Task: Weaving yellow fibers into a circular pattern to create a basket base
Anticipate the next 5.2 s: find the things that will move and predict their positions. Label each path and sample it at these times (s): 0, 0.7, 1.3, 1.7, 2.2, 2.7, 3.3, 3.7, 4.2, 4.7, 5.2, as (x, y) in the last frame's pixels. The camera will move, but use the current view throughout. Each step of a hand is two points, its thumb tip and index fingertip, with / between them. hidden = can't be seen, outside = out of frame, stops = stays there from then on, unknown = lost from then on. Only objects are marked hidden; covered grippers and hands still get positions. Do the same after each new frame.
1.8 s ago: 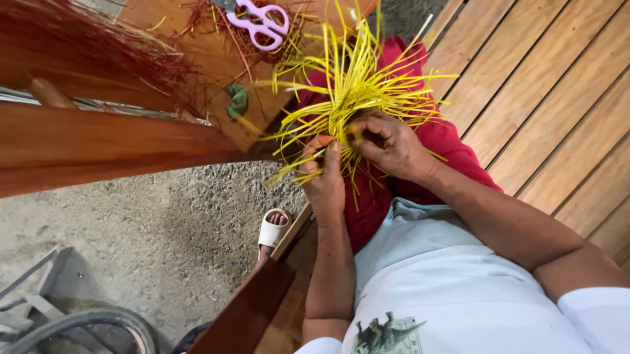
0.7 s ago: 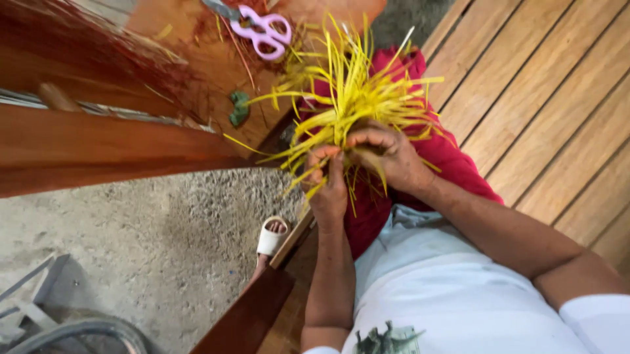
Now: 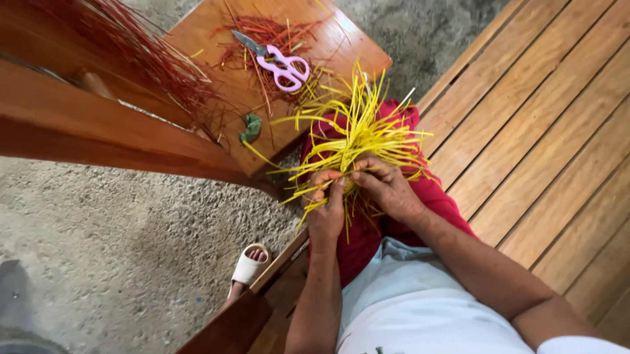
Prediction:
left hand: (340, 179)/(337, 176) (343, 179)/(347, 174) (340, 178)/(343, 175) (340, 182)/(339, 177) (344, 179)/(338, 176) (341, 177)/(336, 172) (339, 178)/(337, 171) (343, 175)/(343, 166) (337, 177)/(339, 172) (341, 175)/(334, 171) (337, 169)/(332, 164)
right hand: (353, 177)/(353, 177) (359, 184)/(357, 182) (354, 176)/(346, 171) (352, 170)/(343, 166) (350, 169)/(344, 162) (352, 171)/(353, 168) (352, 174)/(352, 171) (350, 178)/(350, 173) (352, 160)/(346, 159) (345, 165)/(338, 160) (351, 167)/(348, 162)

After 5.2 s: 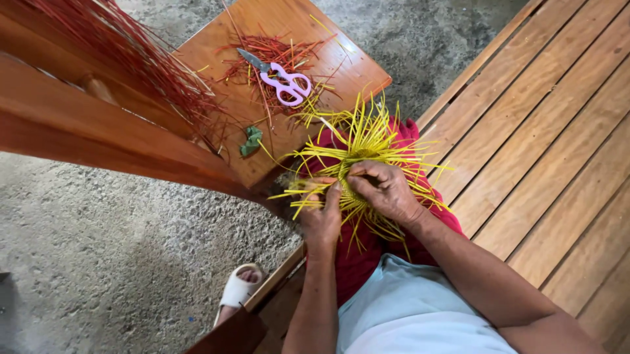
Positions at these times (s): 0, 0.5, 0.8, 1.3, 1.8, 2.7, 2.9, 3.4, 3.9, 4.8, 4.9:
left hand: (335, 181)/(331, 177) (342, 187)/(338, 178) (344, 191)/(342, 185) (345, 187)/(346, 183) (350, 190)/(352, 184) (342, 190)/(336, 183) (339, 196)/(325, 184) (346, 183)/(343, 177) (345, 182)/(328, 177) (346, 185)/(339, 179) (346, 183)/(343, 181)
right hand: (350, 180)/(347, 175) (357, 179)/(353, 176) (351, 196)/(352, 180) (350, 193)/(356, 179) (362, 190)/(360, 189) (347, 169)/(335, 166) (342, 179)/(330, 177) (351, 183)/(350, 181) (356, 180)/(358, 180) (365, 177)/(361, 177) (367, 176)/(363, 176)

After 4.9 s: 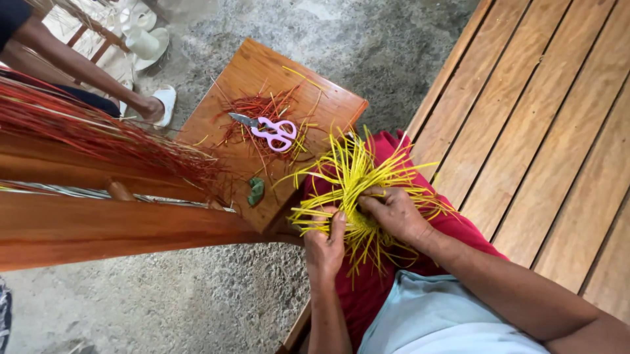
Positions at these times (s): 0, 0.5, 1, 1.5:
right hand: (361, 200)/(357, 201) (353, 208)/(345, 202) (350, 205)/(346, 204) (350, 214)/(349, 215)

